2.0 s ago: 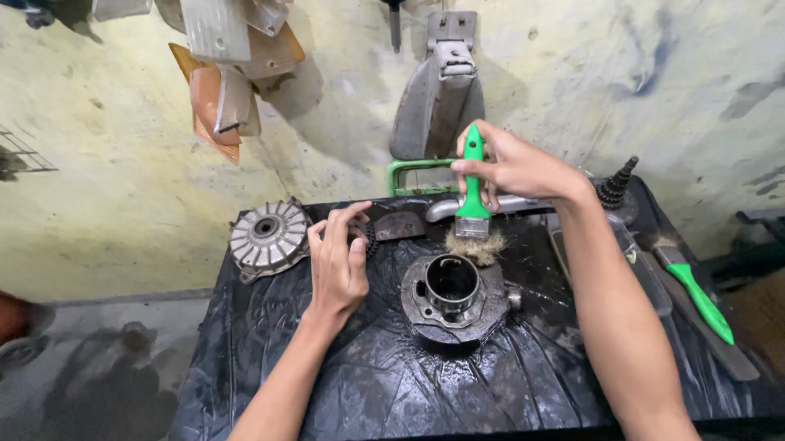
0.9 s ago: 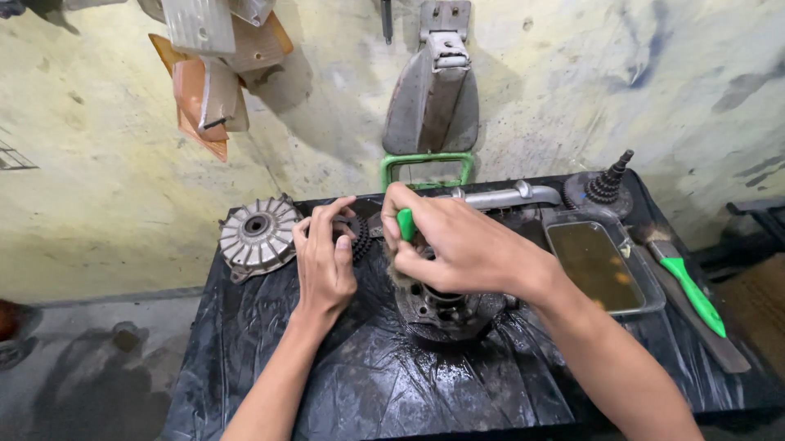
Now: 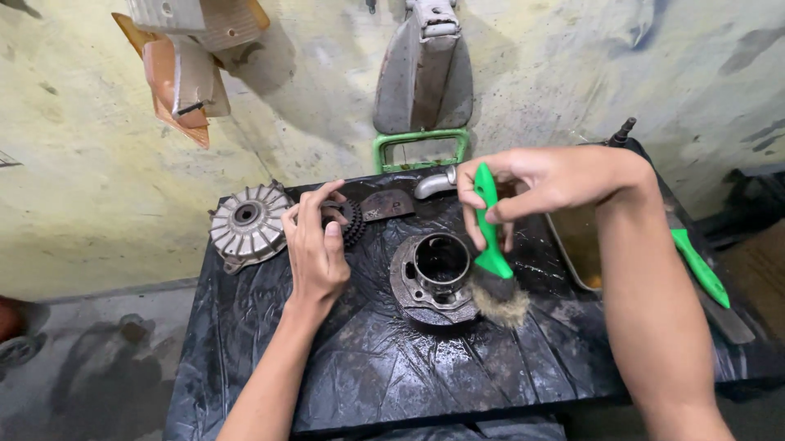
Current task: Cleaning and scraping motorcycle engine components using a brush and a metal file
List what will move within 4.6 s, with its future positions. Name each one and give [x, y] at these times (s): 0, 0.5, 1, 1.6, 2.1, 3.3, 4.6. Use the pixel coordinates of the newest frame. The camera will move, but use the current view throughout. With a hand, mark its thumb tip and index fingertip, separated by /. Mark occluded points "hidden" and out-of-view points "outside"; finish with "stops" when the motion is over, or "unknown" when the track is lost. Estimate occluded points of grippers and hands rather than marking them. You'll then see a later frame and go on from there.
green-handled paintbrush with frayed bristles: [492, 247] [479, 271] [468, 264] [507, 231] [510, 209] [491, 174] [486, 179]
left hand: [332, 223]/[343, 186] [332, 223]/[343, 186] [330, 223]/[341, 186] [331, 223]/[341, 186] [332, 223]/[341, 186] [332, 223]/[339, 183] [351, 223]/[382, 223]
right hand: [482, 220]/[489, 213] [480, 252]/[474, 261] [454, 265]/[451, 255] [479, 218]/[493, 230] [493, 185]/[491, 195] [481, 143]/[475, 136] [472, 139]/[465, 138]

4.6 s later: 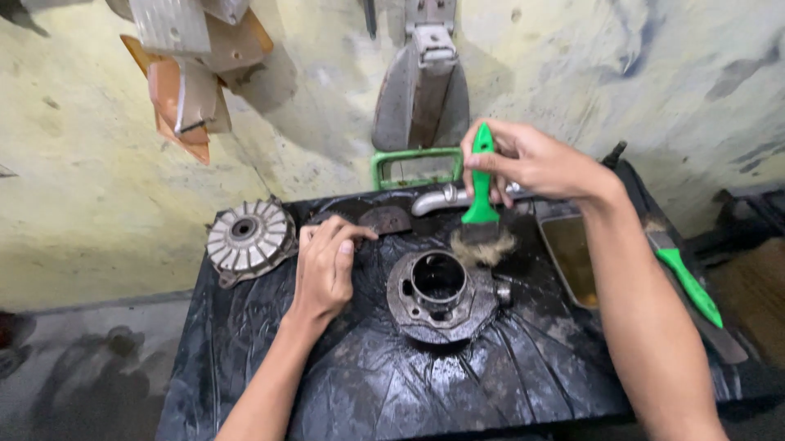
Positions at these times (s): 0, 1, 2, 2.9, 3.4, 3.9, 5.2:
green-handled paintbrush with frayed bristles: [481, 198] [492, 195] [423, 209] [354, 309] [372, 352] [401, 401] [545, 380]
left hand: [348, 241]/[378, 240] [339, 240]/[359, 212] [334, 239]/[351, 204] [317, 235]/[333, 203] stops
right hand: [467, 160]/[460, 158] [492, 141]/[494, 157] [431, 169]/[426, 172] [335, 348]/[345, 330] [347, 426]/[349, 418] outside [573, 393]/[565, 404]

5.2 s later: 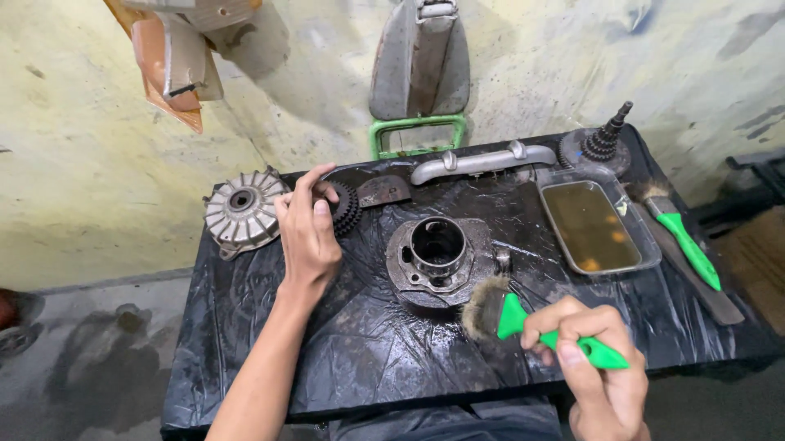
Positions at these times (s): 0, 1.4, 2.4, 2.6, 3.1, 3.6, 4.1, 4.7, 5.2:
green-handled paintbrush with frayed bristles: [542, 333] [545, 307] [429, 326] [467, 348] [456, 363] [459, 365] [448, 372] [419, 372] [470, 366]
right hand: [569, 343]/[562, 355] [610, 299]/[594, 308] [461, 353]/[462, 346] [502, 370]/[503, 371] [472, 388]/[479, 418] [470, 405]/[476, 422] [448, 413]/outside [397, 419]/[422, 430] [471, 400]/[475, 404]

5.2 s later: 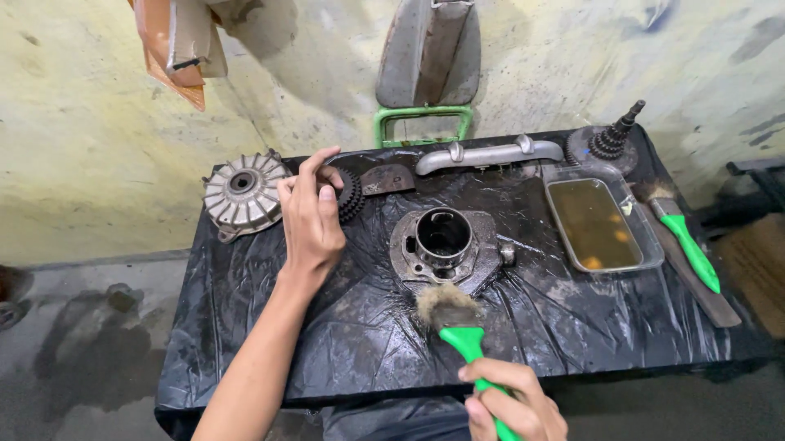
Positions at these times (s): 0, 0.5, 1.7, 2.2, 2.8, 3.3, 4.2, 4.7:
green-handled paintbrush with frayed bristles: [473, 359] [463, 360] [393, 314] [424, 346] [437, 357] [395, 319] [374, 295] [420, 344]
right hand: [474, 393]/[478, 396] [458, 398]/[465, 401] [368, 374]/[382, 349] [395, 394]/[417, 390] [431, 388]/[446, 398] [359, 366]/[380, 357] [341, 329]/[352, 323] [395, 374]/[403, 378]

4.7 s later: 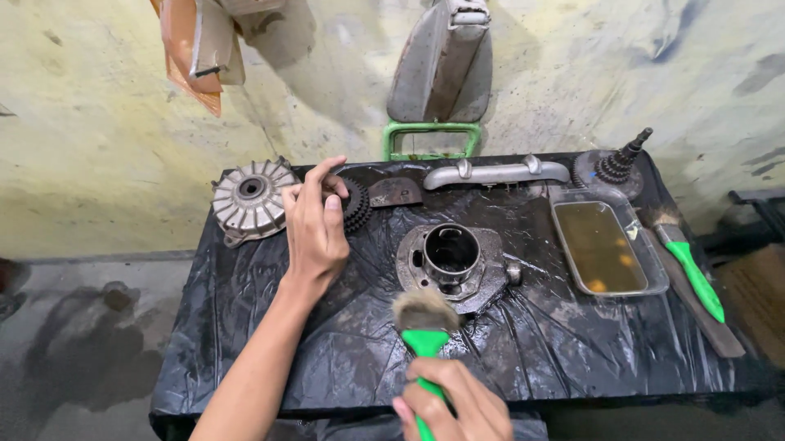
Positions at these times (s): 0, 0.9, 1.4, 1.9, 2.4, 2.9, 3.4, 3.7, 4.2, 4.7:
green-handled paintbrush with frayed bristles: [427, 360] [392, 307] [402, 309] [409, 324] [419, 330] [434, 348] [507, 348] [521, 337] [554, 317] [563, 296]
right hand: [400, 390]/[408, 394] [390, 336]/[376, 328] [404, 346]/[405, 337] [394, 362]/[418, 349] [416, 362]/[428, 352] [432, 376]/[453, 368] [534, 354]/[558, 352] [554, 333]/[568, 330] [598, 309]/[615, 303] [607, 284]/[626, 281]

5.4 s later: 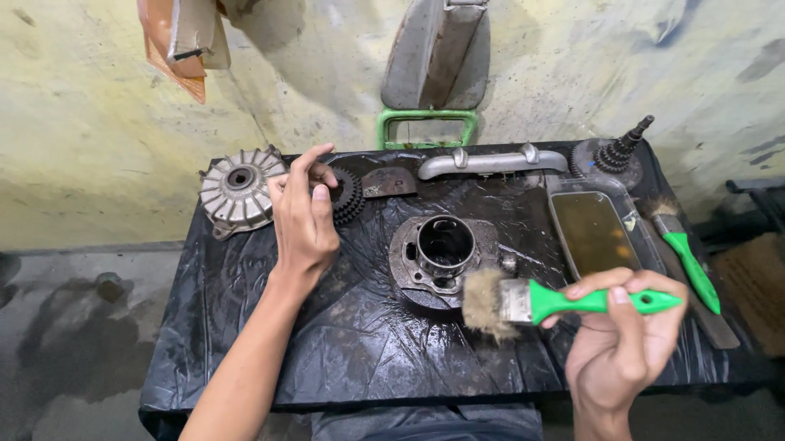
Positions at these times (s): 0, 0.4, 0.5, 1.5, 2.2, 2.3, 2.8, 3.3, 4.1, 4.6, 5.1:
green-handled paintbrush with frayed bristles: [567, 303] [566, 282] [549, 286] [588, 278] [452, 186] [437, 192] [430, 273] [496, 286] [580, 264] [591, 251] [570, 254]
right hand: [613, 293]/[635, 288] [613, 269]/[628, 263] [595, 271]/[604, 263] [624, 274]/[657, 274] [467, 166]/[470, 159] [450, 183]/[454, 178] [452, 275]/[452, 271] [518, 282]/[521, 276] [615, 245]/[639, 238] [632, 239]/[657, 234] [607, 236]/[627, 234]

